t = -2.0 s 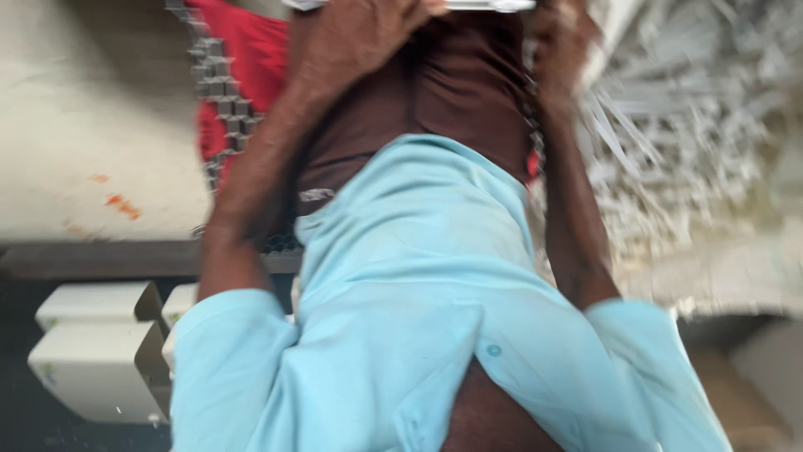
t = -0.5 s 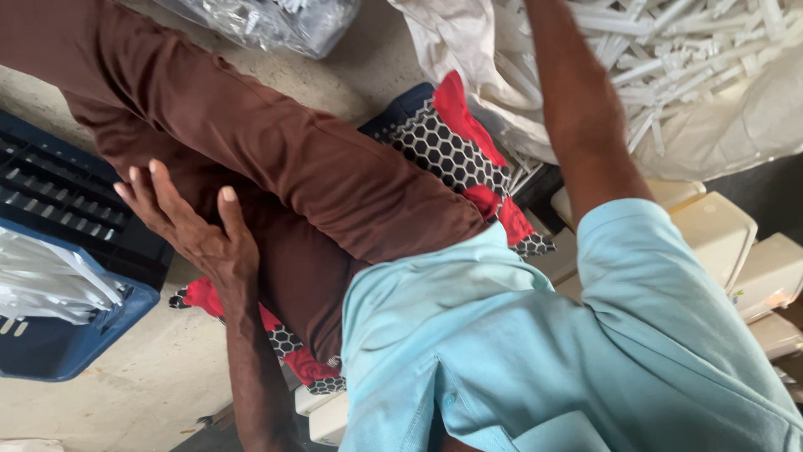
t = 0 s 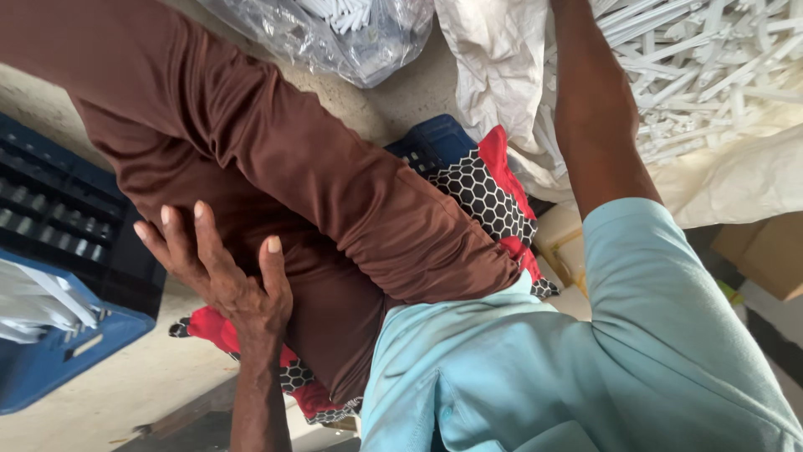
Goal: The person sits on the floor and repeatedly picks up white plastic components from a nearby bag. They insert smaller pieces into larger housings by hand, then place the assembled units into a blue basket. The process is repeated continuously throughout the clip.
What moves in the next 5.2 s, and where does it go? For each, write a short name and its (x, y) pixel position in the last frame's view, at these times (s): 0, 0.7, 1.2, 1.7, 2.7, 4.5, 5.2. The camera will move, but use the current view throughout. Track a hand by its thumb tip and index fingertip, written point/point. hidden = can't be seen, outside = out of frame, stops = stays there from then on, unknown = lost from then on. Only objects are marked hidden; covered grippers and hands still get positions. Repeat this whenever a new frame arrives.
bunch of long white plastic housings: hidden (678, 160) (458, 315) (470, 323) (418, 364) (293, 304) (279, 290)
left hand: (272, 236)/(202, 208) (324, 267)/(264, 246) (425, 314)/(407, 278) (233, 366)/(222, 343) (407, 355)/(415, 384) (315, 273)/(278, 273) (298, 271)/(279, 273)

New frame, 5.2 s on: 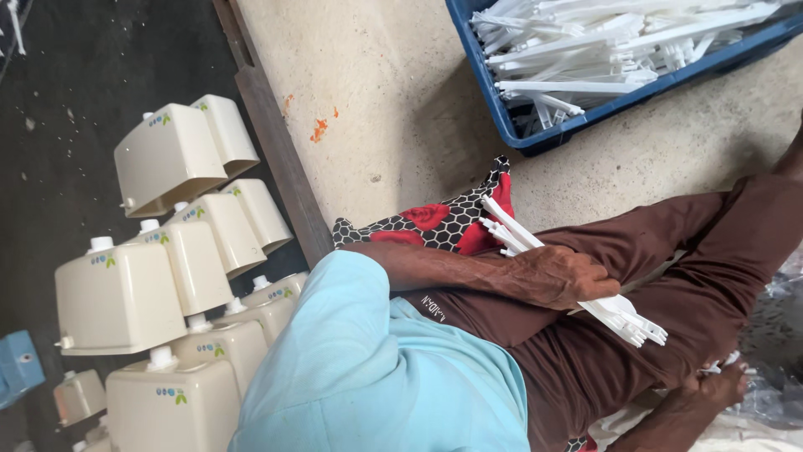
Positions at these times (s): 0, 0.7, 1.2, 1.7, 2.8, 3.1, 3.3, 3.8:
bunch of long white plastic housings: (571, 276) (571, 273) (572, 281) (559, 284) (536, 303) (540, 316) stops
handful of small white plastic pins: (720, 365) (732, 417) outside outside outside outside (590, 447) (587, 436)
left hand: (601, 304)/(603, 289) (598, 313)/(612, 293) (603, 316)/(609, 304) (589, 318)/(590, 309) (538, 326)/(558, 318) (530, 325)/(549, 313) (532, 330)/(561, 320) (531, 331)/(574, 323)
right hand: (747, 338)/(746, 329) (790, 416)/(770, 407) outside/(788, 445) outside outside (597, 443)/(600, 446) (597, 441)/(594, 435) (593, 419)/(588, 416)

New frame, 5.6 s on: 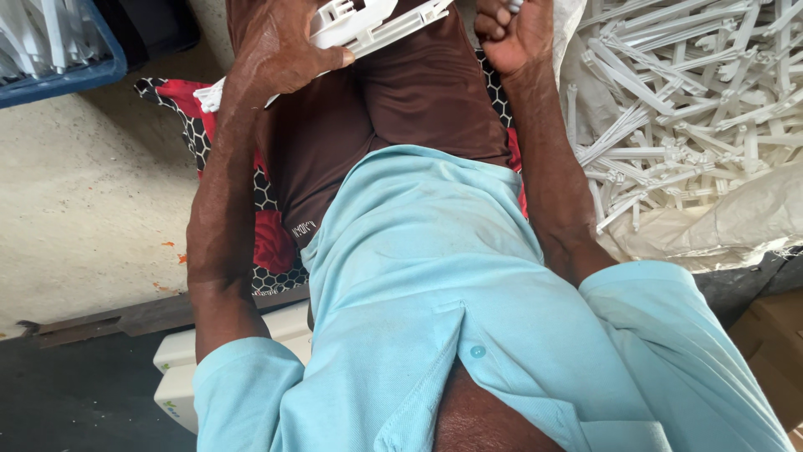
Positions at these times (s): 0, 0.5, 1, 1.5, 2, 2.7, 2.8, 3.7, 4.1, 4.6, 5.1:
handful of small white plastic pins: (512, 6) (473, 29) (480, 15) (488, 0) outside outside outside outside hidden hidden hidden
left hand: (349, 60)/(335, 6) (349, 60)/(333, 14) (350, 59)/(319, 36) (349, 57)/(317, 40) (368, 36)/outside (363, 53)/(331, 36) (358, 53)/(327, 34) (362, 54)/(333, 32) (361, 56)/(332, 40) stops
right hand: outside (467, 3)/(473, 6) outside/(466, 20) (461, 5)/(479, 34) outside outside/(477, 13) outside/(472, 15) outside/(477, 13) outside/(476, 14) outside/(481, 11) outside/(482, 11)

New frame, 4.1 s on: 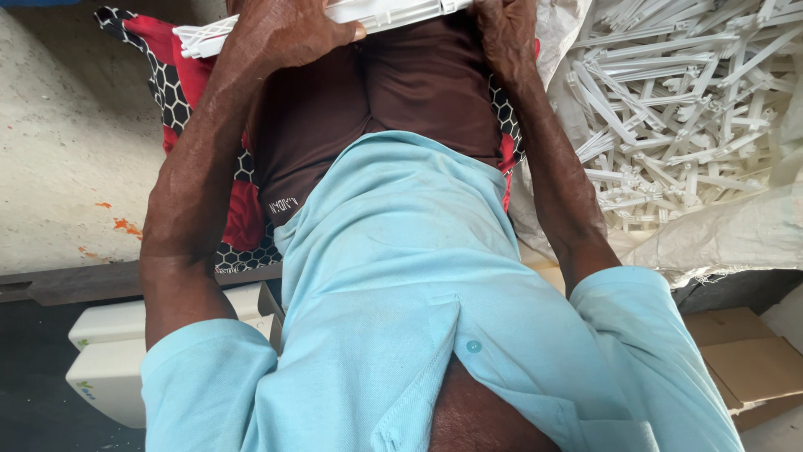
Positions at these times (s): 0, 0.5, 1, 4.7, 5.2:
bunch of long white plastic housings: (326, 19) (326, 18) (326, 18) (326, 22) outside
left hand: (358, 33)/(329, 10) (358, 32)/(327, 13) (360, 31)/(329, 11) (370, 31)/(360, 9) unknown
right hand: outside/(478, 14) outside/(483, 13) outside/(484, 13) outside outside

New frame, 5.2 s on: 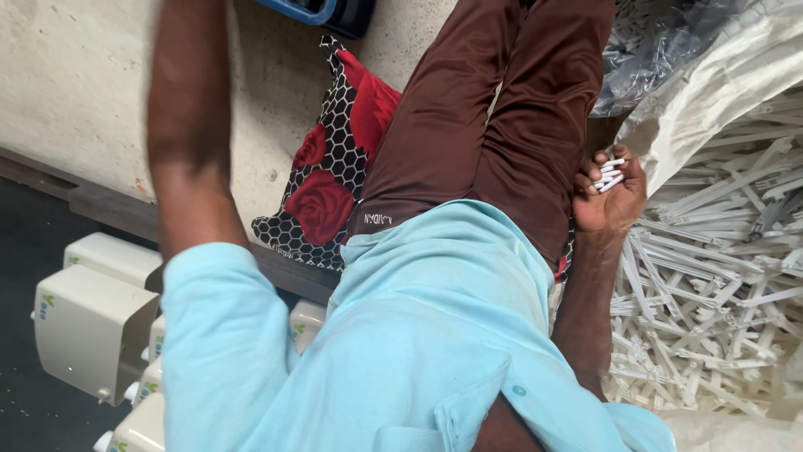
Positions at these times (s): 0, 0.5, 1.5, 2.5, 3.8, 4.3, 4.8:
bunch of long white plastic housings: (456, 81) (446, 24) (502, 126) (479, 125) (471, 116) stops
handful of small white plastic pins: (610, 175) (610, 172) (583, 171) (591, 181) hidden hidden hidden
right hand: (635, 160)/(622, 152) (631, 167)/(626, 159) (561, 160)/(559, 150) (612, 169)/(603, 172) (578, 159)/(576, 163) (576, 159)/(569, 185) (579, 161)/(561, 171)

